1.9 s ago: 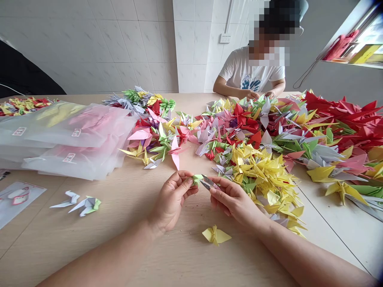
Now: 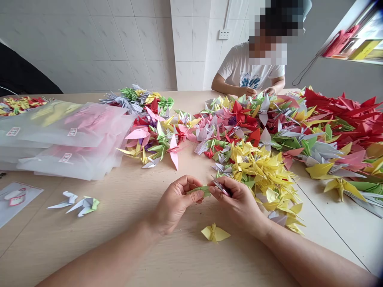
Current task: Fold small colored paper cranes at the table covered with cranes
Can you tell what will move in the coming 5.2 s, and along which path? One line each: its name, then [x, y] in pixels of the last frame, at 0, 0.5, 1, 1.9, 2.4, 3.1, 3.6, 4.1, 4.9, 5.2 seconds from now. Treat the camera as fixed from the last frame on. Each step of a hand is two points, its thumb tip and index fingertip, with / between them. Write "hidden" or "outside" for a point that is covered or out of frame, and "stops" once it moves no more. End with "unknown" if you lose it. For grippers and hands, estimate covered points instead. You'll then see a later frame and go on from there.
small green paper crane: [202, 191] [199, 195] [198, 181] stops
small metal thread snips: [221, 188] [218, 193] [222, 183] [206, 188] stops
left hand: [205, 191]/[203, 189] [200, 193]/[197, 195] [199, 184]/[195, 183] [198, 182]/[196, 179] stops
right hand: [210, 188]/[211, 193] [207, 192]/[212, 201] [213, 183]/[210, 180] [204, 192]/[213, 204] [205, 191]/[215, 202] [204, 193]/[216, 204] stops

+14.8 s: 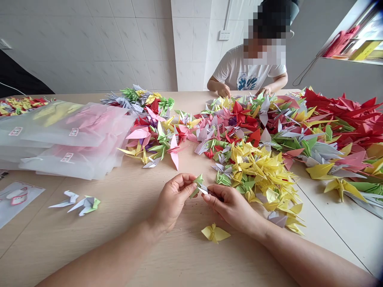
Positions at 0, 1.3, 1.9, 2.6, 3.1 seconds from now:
small metal thread snips: [205, 190] [205, 190] [206, 189] [208, 188] [216, 182]
right hand: [203, 194]/[216, 206] [203, 195]/[216, 206] [205, 192]/[216, 205] [206, 193]/[206, 197] [213, 190]/[212, 192]

